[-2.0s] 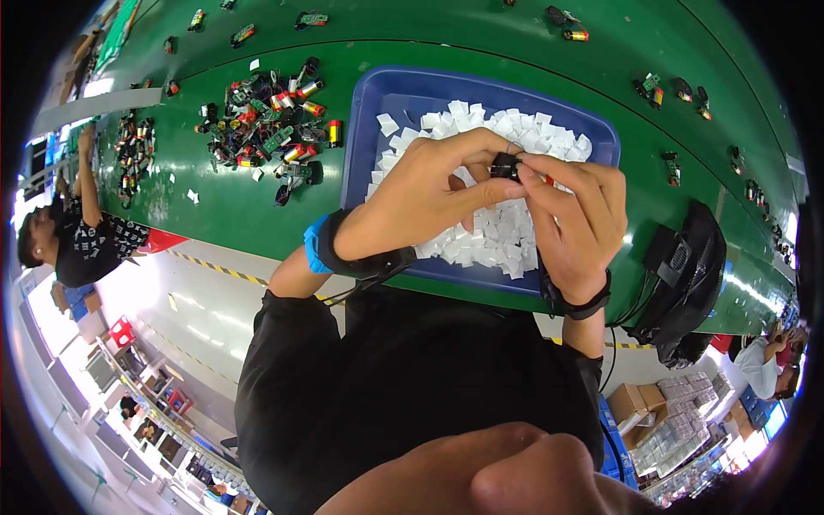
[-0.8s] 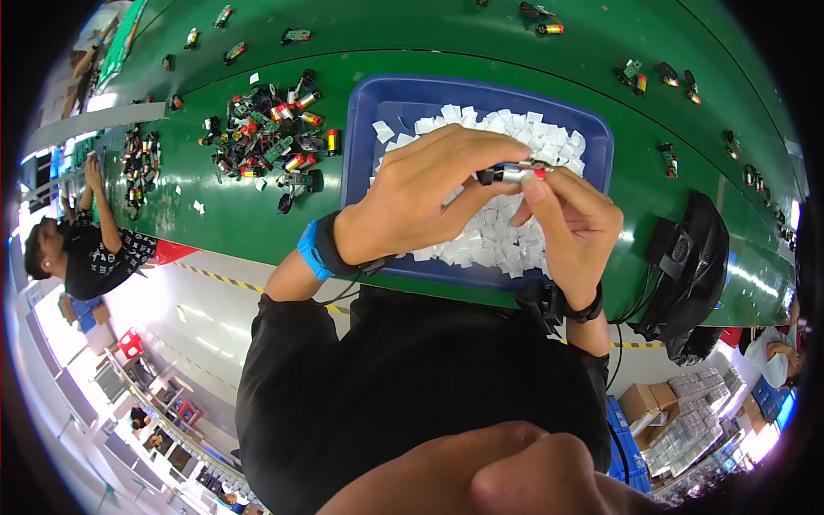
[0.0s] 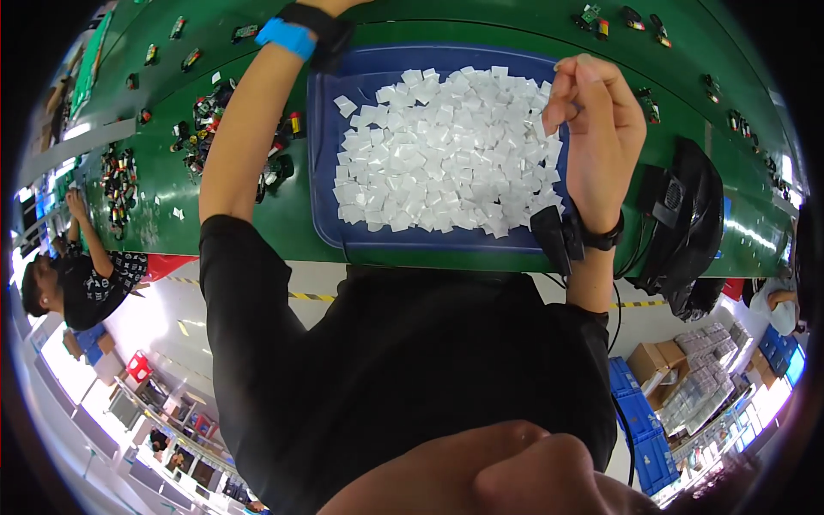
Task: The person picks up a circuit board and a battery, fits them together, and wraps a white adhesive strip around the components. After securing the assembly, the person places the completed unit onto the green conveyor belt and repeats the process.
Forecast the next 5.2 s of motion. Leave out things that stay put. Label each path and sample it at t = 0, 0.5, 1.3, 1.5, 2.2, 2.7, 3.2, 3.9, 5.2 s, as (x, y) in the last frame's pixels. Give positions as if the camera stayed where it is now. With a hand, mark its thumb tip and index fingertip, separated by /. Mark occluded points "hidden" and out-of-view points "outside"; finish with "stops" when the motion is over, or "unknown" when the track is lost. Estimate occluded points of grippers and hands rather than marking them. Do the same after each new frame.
circuit board with battery and black cap: (306, 53) (227, 40) stops
circuit board with battery and black cap: (484, 18) (479, 59) (457, 98) (456, 95) (449, 125) (466, 119) (446, 114) (452, 96) hidden
left hand: outside (476, 85)/(479, 65) (469, 138)/(464, 105) (467, 123)/(455, 101) (448, 131)/(449, 108) (448, 132)/(466, 109) (447, 136)/(473, 110) (456, 132)/(465, 89) outside
right hand: (592, 70)/(560, 64) (532, 80)/(530, 52) (487, 122)/(497, 103) (485, 121)/(493, 108) (476, 147)/(470, 114) (484, 150)/(495, 124) (485, 150)/(485, 136) (493, 145)/(501, 119) (479, 133)/(472, 101)

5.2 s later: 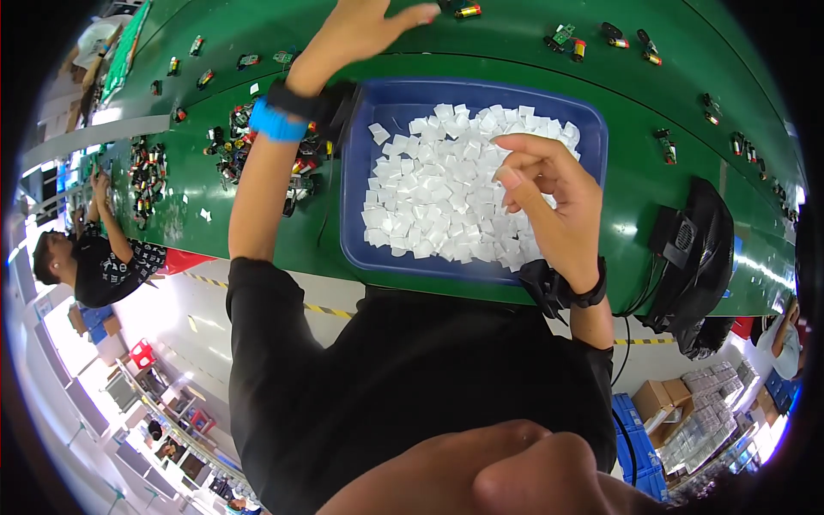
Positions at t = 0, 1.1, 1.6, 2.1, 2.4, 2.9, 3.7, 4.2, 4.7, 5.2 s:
circuit board with battery and black cap: (465, 10) (504, 138) (492, 153) (494, 149) (484, 172) (483, 170) (489, 159) (493, 156) (496, 163) (434, 18)
left hand: outside (484, 162)/(490, 153) (473, 159)/(488, 145) (472, 163)/(487, 135) (465, 173)/(474, 154) (465, 174)/(489, 152) (488, 189)/(501, 155) (482, 184)/(494, 141) (488, 180)/(506, 147) (445, 28)/(438, 2)
right hand: (504, 172)/(499, 141) (523, 164)/(531, 150) (516, 182)/(521, 181) (535, 149)/(541, 124) (504, 182)/(507, 162) (508, 191)/(506, 179) (512, 191)/(510, 169) (515, 180)/(518, 164) (508, 181)/(509, 170) (512, 175)/(506, 150)

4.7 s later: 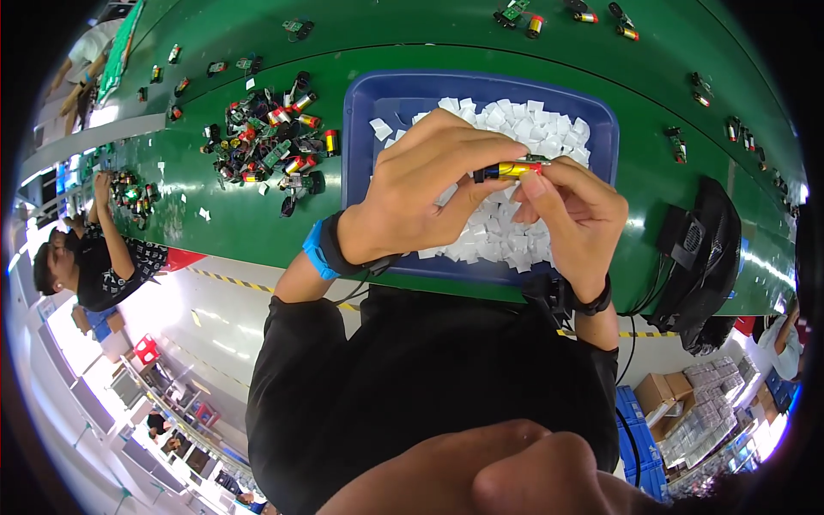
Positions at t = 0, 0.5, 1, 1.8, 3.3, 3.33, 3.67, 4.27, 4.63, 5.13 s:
circuit board with battery and black cap: (511, 169) (442, 8) (287, 16) stops
circuit board with battery and black cap: (520, 18) (520, 18) (516, 21) (499, 156) (499, 168) (499, 168) (502, 168) (500, 155) (510, 168) (512, 149)
left hand: (498, 181)/(519, 148) (452, 18)/outside (512, 32)/(509, 9) (488, 162)/(494, 148) (487, 162)/(510, 145) (488, 168)/(510, 151) (498, 194)/(520, 156) (491, 178)/(501, 127) (496, 183)/(511, 145) (504, 165)/(521, 131)
right hand: (520, 183)/(520, 170) (524, 177)/(518, 150) (522, 173)/(524, 147) (532, 191)/(535, 185) (519, 181)/(524, 185) (518, 181)/(524, 185) (520, 187)/(518, 171) (519, 177)/(530, 155) (526, 178)/(528, 163) (535, 158)/(521, 151)

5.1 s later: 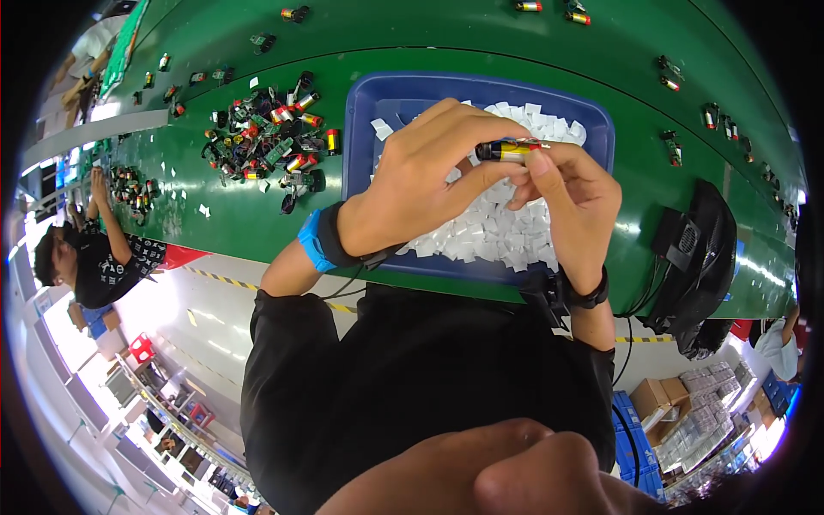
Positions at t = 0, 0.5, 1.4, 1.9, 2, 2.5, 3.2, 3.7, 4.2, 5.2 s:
circuit board with battery and black cap: (511, 151) (430, 102) (307, 54) stops
circuit board with battery and black cap: (527, 5) (527, 5) (536, 152) (521, 151) (524, 158) (502, 174) (503, 195) (479, 188) (462, 204) (487, 167)
left hand: (503, 164)/(520, 131) outside (511, 179)/(521, 135) (483, 168)/(490, 137) (479, 168)/(486, 145) (490, 182)/(494, 150) (493, 171)/(506, 176) (496, 154)/(509, 183) (486, 163)/(492, 193) (481, 181)/(495, 150)
right hand: (533, 158)/(520, 151) (520, 172)/(517, 136) (536, 154)/(547, 135) (510, 157)/(521, 148) (511, 170)/(515, 158) (513, 182)/(515, 158) (520, 203)/(522, 188) (513, 200)/(510, 188) (500, 216)/(497, 208) (524, 192)/(539, 166)

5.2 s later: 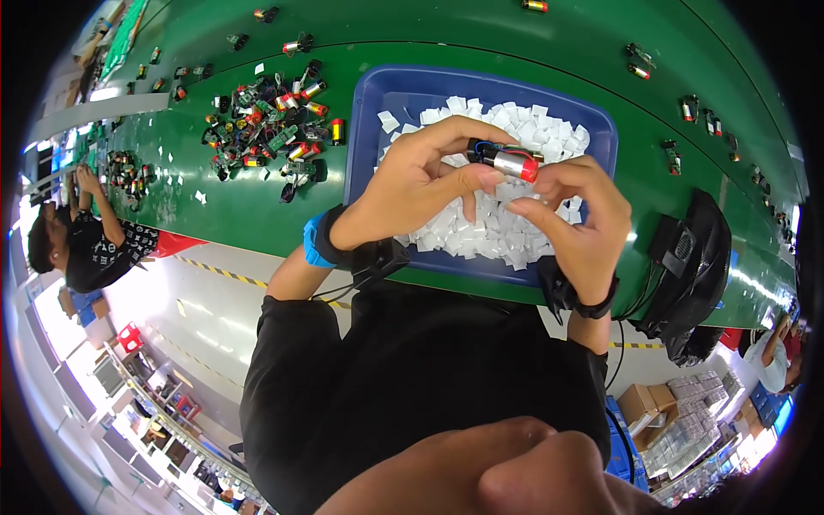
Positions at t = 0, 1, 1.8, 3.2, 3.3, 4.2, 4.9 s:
circuit board with battery and black cap: (505, 160) (508, 170) (495, 195) (405, 3) stops
circuit board with battery and black cap: (534, 5) hidden hidden (504, 157) (496, 158) (524, 137) (510, 146)
left hand: (490, 176)/(505, 146) (493, 189)/(507, 153) (506, 218)/(496, 187) (501, 188)/(512, 160) (490, 180)/(501, 156) (429, 47)/(430, 49) (496, 179)/(517, 143)
right hand: (532, 189)/(548, 164) (514, 185)/(517, 167) (505, 199)/(510, 169) (533, 179)/(535, 164) (524, 183)/(522, 171) (542, 172)/(543, 151) (528, 174)/(541, 155)

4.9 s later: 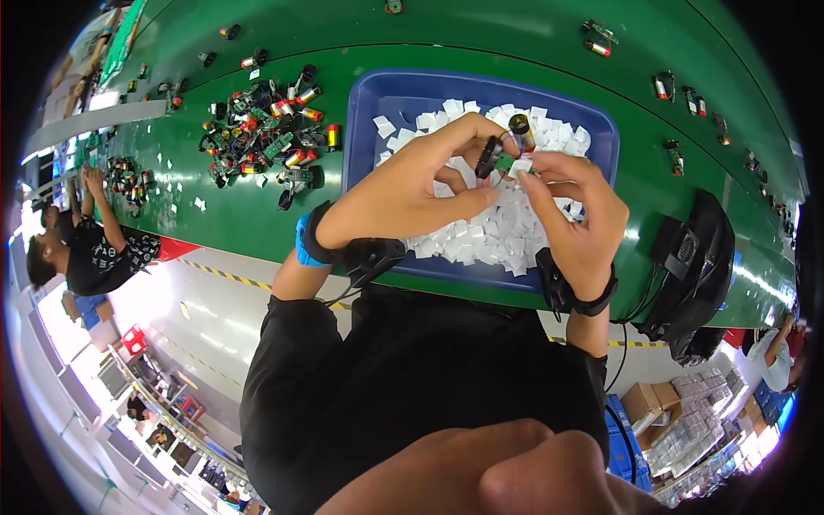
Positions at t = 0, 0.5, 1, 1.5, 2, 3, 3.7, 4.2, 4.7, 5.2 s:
circuit board with battery and black cap: (507, 149) (504, 140) (510, 178) (510, 176) (496, 168) (512, 161) (508, 166) (489, 85) (351, 15) (351, 15)
circuit board with battery and black cap: (303, 79) (303, 79) (303, 79) (303, 79) (303, 79) (303, 79) (303, 79) (303, 79) (306, 78) (473, 135)
left hand: (492, 186)/(513, 149) (484, 157)/(495, 154) (486, 172)/(491, 164) (495, 174)/(514, 148) (498, 181)/(513, 157) (496, 174)/(507, 132) (504, 177)/(523, 140) (507, 98)/(507, 83) (308, 90)/(315, 61) (474, 165)/(453, 107)
right hand: (525, 180)/(538, 160) (538, 179)/(545, 157) (518, 192)/(519, 162) (519, 199)/(530, 180) (521, 192)/(520, 178) (523, 186)/(550, 158) (517, 190)/(540, 157) (525, 174)/(549, 137) (529, 185)/(541, 148) (499, 197)/(518, 139)

